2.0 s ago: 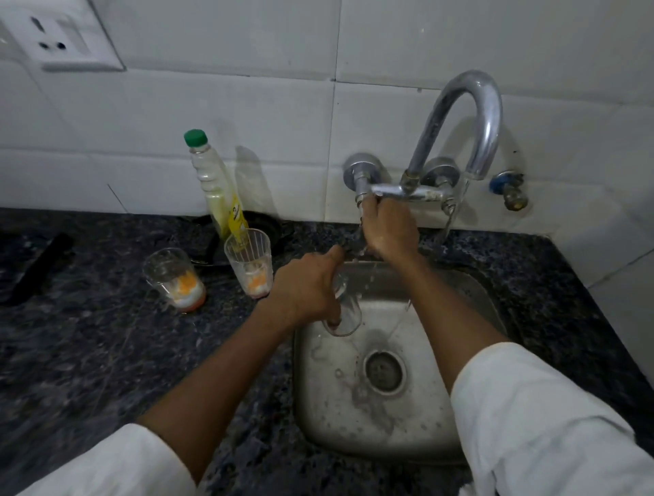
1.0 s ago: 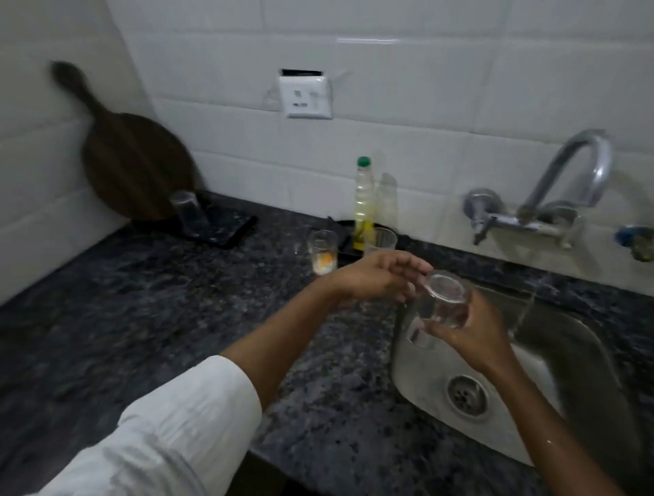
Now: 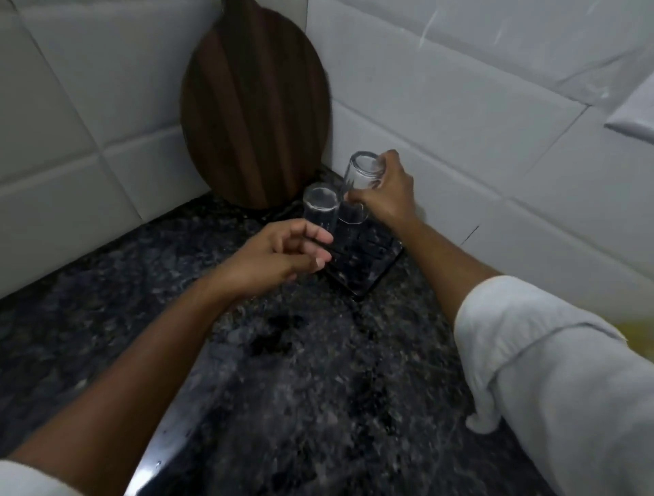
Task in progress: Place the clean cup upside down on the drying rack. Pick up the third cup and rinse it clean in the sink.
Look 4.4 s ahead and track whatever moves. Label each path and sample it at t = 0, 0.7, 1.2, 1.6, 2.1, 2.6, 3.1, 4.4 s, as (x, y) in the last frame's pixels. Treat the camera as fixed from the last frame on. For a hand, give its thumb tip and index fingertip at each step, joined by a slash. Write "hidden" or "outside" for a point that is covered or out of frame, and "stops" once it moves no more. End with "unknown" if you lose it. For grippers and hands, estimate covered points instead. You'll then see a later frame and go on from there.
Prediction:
clear plain drinking glass: (361, 186) (349, 198) (349, 198) (349, 198) (349, 198) hidden hidden hidden
left hand: (319, 263)/(330, 243) (364, 270)/(373, 252) outside outside outside outside outside outside
right hand: (344, 196)/(373, 171) (386, 222)/(404, 203) outside outside outside outside outside outside

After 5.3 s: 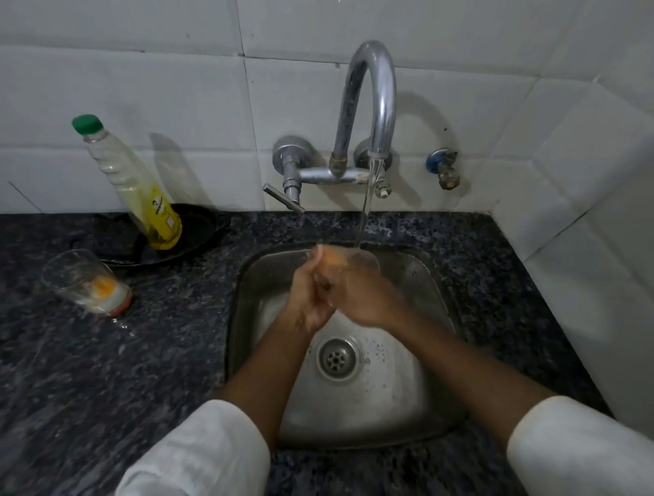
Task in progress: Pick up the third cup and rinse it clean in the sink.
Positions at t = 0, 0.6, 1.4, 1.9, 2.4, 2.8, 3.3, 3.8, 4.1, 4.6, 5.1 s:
clear ribbed tumbler: (343, 263) (348, 260) (351, 277) (343, 267) (338, 269) (351, 253) (351, 266) (346, 266) (345, 269) (346, 269) (343, 277)
left hand: (329, 250)/(352, 261) (328, 252)/(353, 257) (340, 255)/(355, 272) (327, 255)/(355, 266) (346, 267)/(316, 240) (371, 269)/(347, 224) (327, 256)/(350, 262) (331, 249)/(357, 265) (339, 250)/(349, 265) (335, 255)/(340, 258) (332, 252)/(346, 270)
right hand: (327, 285)/(322, 285) (329, 268)/(324, 276) (342, 298)/(344, 296) (325, 273)/(321, 288) (364, 281)/(354, 278) (367, 262)/(353, 267) (329, 271)/(322, 283) (338, 287)/(339, 285) (344, 291)/(341, 284) (321, 283)/(313, 286) (346, 301)/(339, 294)

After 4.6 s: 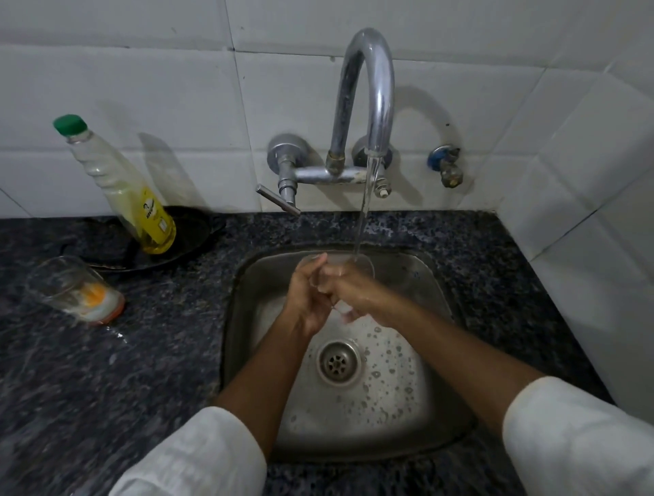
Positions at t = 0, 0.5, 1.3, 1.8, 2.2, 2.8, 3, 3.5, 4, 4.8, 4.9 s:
clear ribbed tumbler: (345, 272) (342, 281) (322, 272) (348, 274) (345, 273) (349, 267) (349, 268) (349, 280) (353, 271) (265, 311) (255, 310)
left hand: (333, 257)/(338, 261) (331, 255)/(346, 272) (320, 250)/(318, 263) (337, 272)/(340, 256) (366, 295)/(360, 258) (373, 280)/(358, 254) (374, 288)/(360, 249) (367, 296)/(371, 271) (356, 309)/(334, 273) (291, 317)/(268, 276) (285, 319)/(261, 276)
right hand: (319, 287)/(311, 290) (346, 305)/(339, 298) (332, 277)/(329, 276) (376, 238)/(368, 250) (357, 247)/(356, 263) (352, 238)/(350, 253) (354, 235)/(347, 248) (356, 240)/(356, 257) (367, 242)/(363, 261) (298, 225)/(309, 239) (261, 202)/(297, 208)

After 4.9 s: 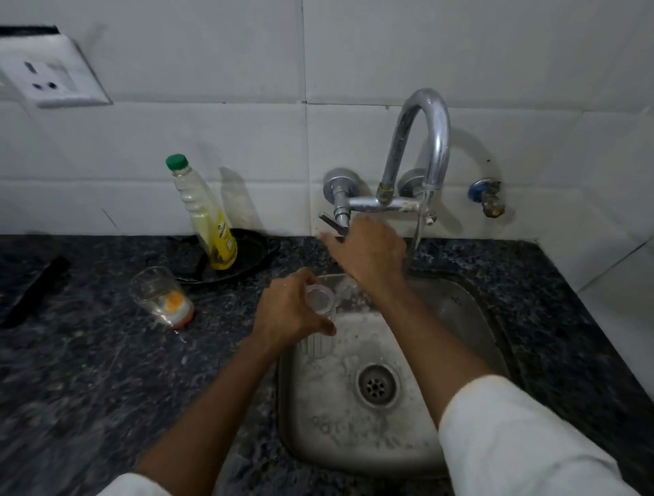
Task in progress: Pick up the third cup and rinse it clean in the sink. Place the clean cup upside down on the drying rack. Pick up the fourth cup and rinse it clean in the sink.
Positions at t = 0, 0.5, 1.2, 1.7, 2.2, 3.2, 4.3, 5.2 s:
clear ribbed tumbler: (318, 319) (293, 320) (329, 345) (59, 326) outside outside outside hidden
short clear glass cup: (163, 298) (163, 298) (163, 298) hidden hidden hidden (167, 296) (397, 296)
left hand: (340, 331)/(319, 291) (316, 331)/(295, 291) (281, 331)/(278, 304) outside outside outside (103, 275)/(104, 266) (356, 211)/(340, 227)
right hand: (324, 226)/(352, 232) (351, 260)/(342, 262) (303, 376)/(327, 338) (20, 366)/(45, 302) outside outside (135, 313)/(158, 285) (377, 309)/(400, 284)

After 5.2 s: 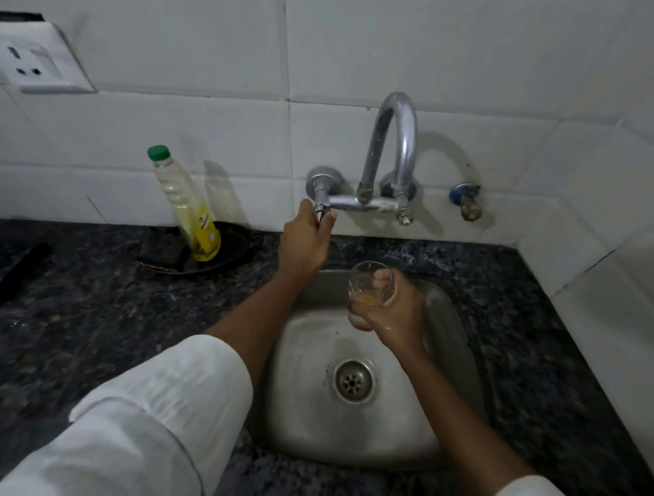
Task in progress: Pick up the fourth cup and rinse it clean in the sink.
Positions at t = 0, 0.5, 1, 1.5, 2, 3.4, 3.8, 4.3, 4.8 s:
short clear glass cup: (369, 294) (372, 279) (376, 283) (361, 294) (366, 276) (363, 274) (365, 270) (367, 289) (361, 272)
left hand: (332, 208)/(316, 223) (305, 214)/(317, 225) (340, 264)/(356, 283) (357, 277)/(374, 291) (362, 266)/(382, 277) (376, 278)/(345, 243) (375, 265)/(363, 253) (361, 267)/(375, 285) (350, 258)/(370, 273)
right hand: (348, 305)/(371, 281) (350, 288)/(376, 266) (355, 286)/(383, 270) (353, 309)/(353, 297) (359, 293)/(355, 293) (374, 294)/(369, 281) (384, 274)/(370, 274) (367, 317)/(361, 309) (347, 290)/(341, 288)

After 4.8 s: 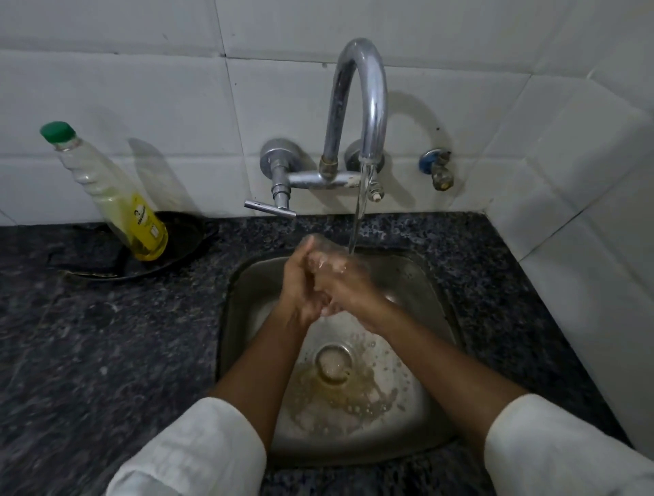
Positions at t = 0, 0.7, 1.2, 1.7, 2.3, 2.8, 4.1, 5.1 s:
short clear glass cup: (332, 260) (337, 263) (332, 259) (337, 265) (355, 260) (336, 273) (350, 257) (338, 270)
left hand: (319, 243)/(342, 259) (331, 240)/(350, 258) (325, 239)/(347, 257) (333, 247)/(347, 258) (373, 282)/(355, 233) (358, 282)/(347, 259) (369, 288)/(347, 252) (359, 290)/(343, 254)
right hand: (319, 280)/(312, 278) (338, 291)/(338, 286) (320, 290)/(314, 278) (332, 288)/(321, 288) (352, 251)/(329, 252) (340, 243)/(342, 260) (349, 233)/(348, 252) (356, 278)/(356, 282)

